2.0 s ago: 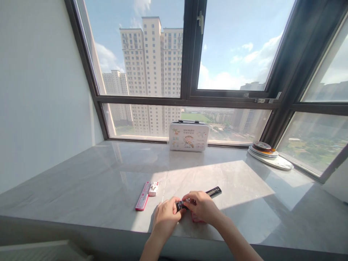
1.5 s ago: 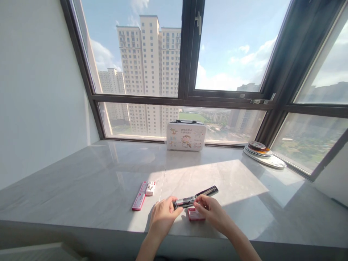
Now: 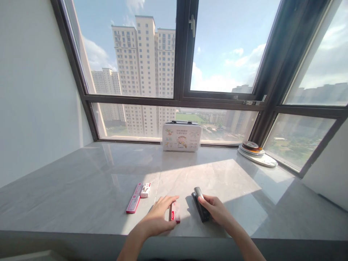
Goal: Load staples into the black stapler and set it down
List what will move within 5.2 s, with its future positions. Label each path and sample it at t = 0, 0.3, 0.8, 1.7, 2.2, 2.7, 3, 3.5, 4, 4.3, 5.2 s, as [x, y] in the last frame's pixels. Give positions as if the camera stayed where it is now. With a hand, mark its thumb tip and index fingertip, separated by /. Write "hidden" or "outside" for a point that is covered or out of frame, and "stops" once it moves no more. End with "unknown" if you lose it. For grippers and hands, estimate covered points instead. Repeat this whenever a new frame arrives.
black stapler: [201, 204] [188, 206] [187, 206] [187, 205] stops
red and white staple box: [175, 212] [181, 212] [182, 218] [182, 218] [182, 218] [182, 218] [182, 218] [182, 218] [182, 218] [182, 218] [183, 221]
pink staple box: [133, 205] [133, 205] [133, 205] [170, 210] [181, 209] [181, 213] [181, 213] [181, 213] [181, 213] [181, 213] [182, 218]
pink staple box: [138, 190] [138, 190] [138, 190] [138, 190] [138, 190] [133, 198] [148, 214] [180, 208] stops
small white patterned box: [146, 190] [146, 190] [146, 190] [146, 190] [146, 190] [146, 190] [146, 190] [146, 190] [149, 189] [153, 189] [180, 192]
left hand: [174, 223]/[181, 200] [178, 226]/[178, 197] [167, 207]/[168, 197] [169, 221]/[170, 201] [183, 221]/[182, 198] [133, 204]/[134, 199] [150, 220]/[148, 206] [181, 223]/[181, 198] [155, 188]/[154, 183] [153, 186]/[147, 194] [181, 193]/[179, 209]
right hand: [199, 196]/[198, 206] [188, 199]/[183, 205] [198, 197]/[191, 193] [188, 204]/[187, 200] [190, 202]/[187, 203] [195, 198]/[188, 205] [190, 202]/[188, 199] [188, 229]/[185, 211] [186, 228]/[188, 205] [185, 228]/[186, 210] [186, 226]/[187, 213]

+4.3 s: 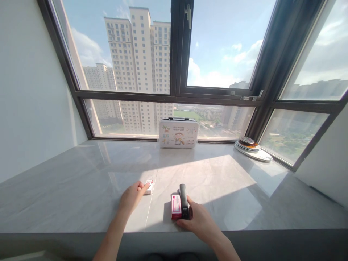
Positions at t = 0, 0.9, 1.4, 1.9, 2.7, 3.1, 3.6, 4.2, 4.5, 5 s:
black stapler: [184, 201] [184, 199] [219, 194] [227, 194] stops
red and white staple box: [176, 217] [176, 219] [217, 211] [225, 208] [223, 213] stops
pink staple box: [176, 214] [177, 215] [216, 208] [224, 205] [222, 209] stops
pink staple box: [176, 204] [177, 204] [214, 199] [223, 197] [221, 202] stops
small white patterned box: [148, 186] [175, 189] [208, 186] [217, 184] [214, 188] stops
left hand: [148, 184]/[143, 192] [177, 189]/[175, 206] [209, 187]/[206, 201] [216, 186]/[213, 199] [170, 192]/[173, 186] [177, 200]/[173, 186] stops
right hand: [181, 224]/[182, 206] [182, 222]/[182, 209] [219, 215]/[216, 206] [227, 213]/[225, 207] [188, 208]/[187, 191] [183, 201]/[184, 187] stops

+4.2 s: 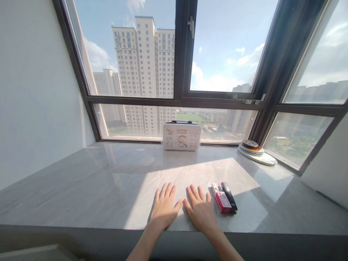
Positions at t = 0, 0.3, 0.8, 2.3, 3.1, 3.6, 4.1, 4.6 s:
black stapler: [229, 197] [229, 197] [229, 197] [229, 197] [229, 197] [229, 197] [221, 197] [194, 195]
pink staple box: [223, 200] [223, 200] [223, 200] [223, 200] [223, 200] [223, 200] [223, 200] [175, 198]
small white patterned box: [217, 188] [217, 188] [217, 188] [217, 188] [217, 188] [217, 188] [217, 188] [175, 188]

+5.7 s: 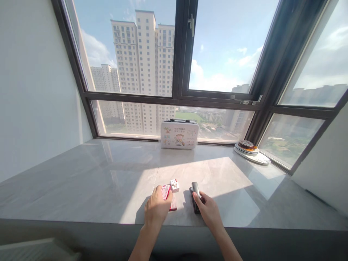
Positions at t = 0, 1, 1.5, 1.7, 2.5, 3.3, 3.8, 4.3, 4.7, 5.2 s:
black stapler: [196, 197] [197, 197] [178, 195] [176, 192] [190, 194] [190, 194] [190, 194] [190, 194] [187, 194] [177, 193]
red and white staple box: [172, 204] [171, 200] [175, 208] [176, 210] [183, 208] [174, 208] [176, 209] [181, 208] stops
pink staple box: [165, 192] [138, 203] stops
left hand: [168, 191]/[165, 192] [176, 198]/[172, 187] [180, 220]/[180, 204] [175, 219]/[176, 201] [171, 216]/[174, 208] [170, 215]/[174, 202] [170, 216]/[169, 207] [175, 202]/[175, 211] [177, 204]/[179, 202] [183, 208]/[181, 207]
right hand: [195, 194]/[196, 202] [198, 201]/[199, 194] [175, 196]/[175, 192] [174, 189]/[174, 187] [191, 202]/[193, 209] [171, 194]/[171, 197] [183, 208]/[183, 210] [192, 203]/[199, 214] [197, 187]/[196, 187] [175, 196]/[177, 192]

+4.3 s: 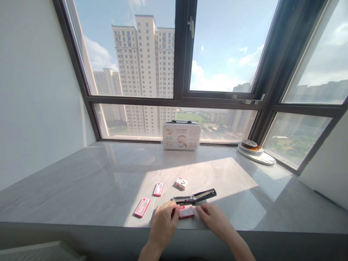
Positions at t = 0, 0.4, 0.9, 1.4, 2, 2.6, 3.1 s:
black stapler: [194, 198] [191, 196] [181, 196] [182, 197] [182, 198] [195, 186] [187, 196]
red and white staple box: [186, 212] [187, 211] [186, 212] [154, 210] [160, 207] hidden hidden
pink staple box: [158, 189] [158, 189] [158, 189] [158, 189] [160, 188] [168, 187] [169, 185]
left hand: [179, 205]/[179, 214] [181, 207]/[183, 206] [187, 211]/[185, 211] [155, 208]/[154, 210] [163, 204]/[161, 186] [175, 197]/[174, 188] [177, 196]/[178, 186]
right hand: [197, 206]/[204, 218] [202, 190]/[201, 190] [179, 199]/[181, 195] [179, 198]/[182, 194] [180, 198]/[182, 194] [193, 181]/[195, 184] [186, 188]/[186, 190]

